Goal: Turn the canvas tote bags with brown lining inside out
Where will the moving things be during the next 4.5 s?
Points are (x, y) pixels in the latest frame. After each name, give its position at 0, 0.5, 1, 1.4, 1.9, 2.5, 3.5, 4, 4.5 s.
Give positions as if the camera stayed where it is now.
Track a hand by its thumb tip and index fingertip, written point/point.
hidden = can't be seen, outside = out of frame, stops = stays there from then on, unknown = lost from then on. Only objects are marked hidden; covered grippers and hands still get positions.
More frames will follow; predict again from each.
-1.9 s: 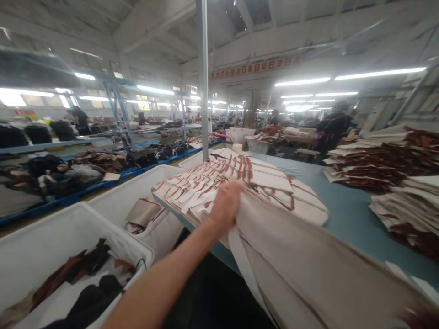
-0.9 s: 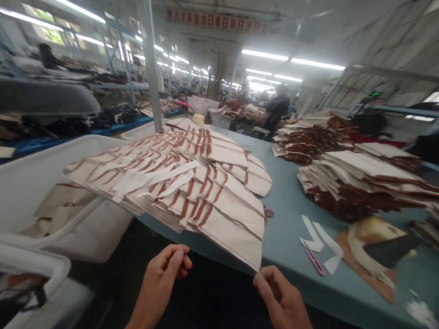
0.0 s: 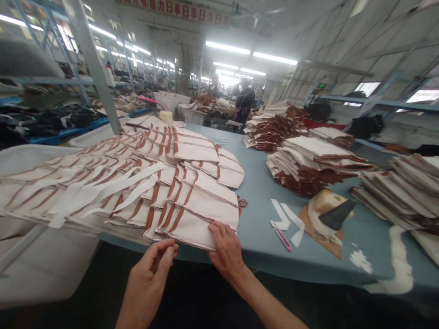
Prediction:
canvas tote bag with brown lining: (202, 226) (218, 201) (277, 229) outside outside outside outside outside outside
left hand: (175, 245)/(174, 245) (176, 200)/(179, 200) (207, 217)/(203, 210) (183, 287)/(192, 273) (209, 326)/(212, 310) outside outside outside outside
right hand: (209, 248)/(204, 231) (225, 205)/(222, 208) (297, 227)/(281, 219) (297, 322)/outside outside outside outside outside outside

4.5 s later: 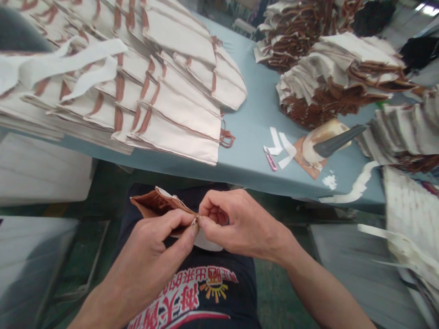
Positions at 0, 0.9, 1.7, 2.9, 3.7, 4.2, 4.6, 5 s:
canvas tote bag with brown lining: (182, 219) (189, 233) (191, 230) (201, 233) (196, 234) (193, 234) (192, 232) (196, 237)
left hand: (198, 225)/(202, 240) (191, 219)/(177, 243) (190, 221)/(195, 235) (190, 216)/(180, 236) (189, 216)/(180, 234) (187, 219)/(185, 234) (188, 221)/(188, 234) (191, 223)/(175, 234)
right hand: (202, 224)/(206, 227) (197, 223)/(201, 222) (203, 225)/(202, 224) (199, 224)/(204, 224) (193, 214)/(200, 218) (201, 218)/(203, 226) (202, 221)/(208, 225) (199, 227)/(208, 229)

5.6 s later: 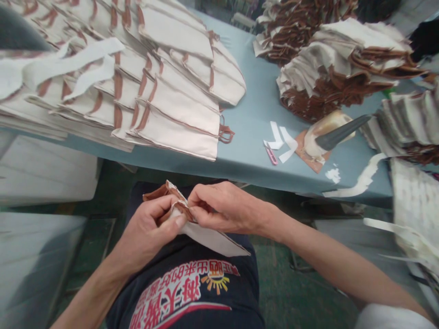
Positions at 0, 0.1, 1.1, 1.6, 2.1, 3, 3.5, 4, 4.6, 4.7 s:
canvas tote bag with brown lining: (195, 228) (193, 225) (179, 219) (177, 229) (166, 226) (177, 223) (172, 234) (168, 232) (173, 211) (176, 221)
left hand: (187, 216)/(186, 222) (186, 214)/(186, 222) (182, 218)/(177, 235) (177, 213)/(175, 236) (169, 219)/(169, 247) (171, 208)/(175, 234) (166, 206)/(175, 235) (162, 213)/(170, 236) (161, 218)/(167, 237) (157, 215)/(161, 239)
right hand: (192, 209)/(199, 214) (191, 209)/(199, 217) (185, 226)/(194, 229) (183, 230)/(190, 235) (170, 223)/(187, 236) (176, 227)/(194, 229) (182, 232)/(184, 237) (186, 227)/(182, 235) (176, 223)/(183, 230) (170, 221)/(176, 215)

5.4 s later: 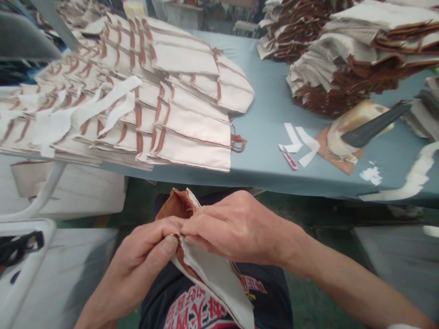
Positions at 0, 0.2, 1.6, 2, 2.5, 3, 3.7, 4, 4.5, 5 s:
canvas tote bag with brown lining: (206, 263) (207, 266) (217, 282) (219, 282) (220, 286) (222, 274) (218, 268) (222, 259) (214, 272) (199, 265)
left hand: (183, 237)/(184, 260) (184, 238)/(186, 261) (192, 262)/(187, 286) (194, 260)/(189, 284) (194, 258)/(182, 289) (201, 245)/(202, 258) (200, 242)/(196, 262) (204, 235)/(201, 257) (194, 237)/(190, 257) (175, 228)/(177, 241)
right hand: (187, 232)/(187, 239) (188, 234)/(189, 239) (201, 257)/(200, 266) (199, 250)/(203, 258) (207, 255)/(208, 260) (209, 234)/(210, 241) (212, 236)/(213, 242) (214, 230)/(215, 235) (209, 247)/(213, 238) (191, 238)/(190, 230)

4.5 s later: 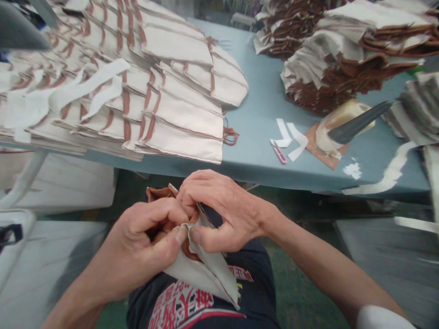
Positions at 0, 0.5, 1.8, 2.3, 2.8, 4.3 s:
canvas tote bag with brown lining: (198, 256) (183, 249) (183, 255) (182, 258) (174, 271) (201, 238)
left hand: (179, 223)/(175, 243) (160, 214)/(162, 228) (139, 209)/(165, 215) unknown
right hand: (193, 232)/(197, 223) (175, 224)/(175, 216) (179, 215)/(189, 212) (175, 213)/(185, 216) (172, 239)/(176, 243) (184, 221)/(197, 217)

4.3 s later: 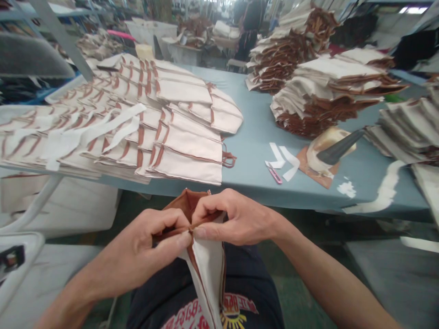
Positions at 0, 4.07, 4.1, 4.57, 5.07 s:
canvas tote bag with brown lining: (204, 256) hidden hidden hidden (166, 218)
white fabric strip: (123, 133) (100, 149) (102, 149) (99, 136) (164, 174)
right hand: (190, 239)/(201, 235) (112, 168)/(93, 160) (112, 167)/(93, 160) (97, 144)/(109, 163) (179, 162)/(182, 181)

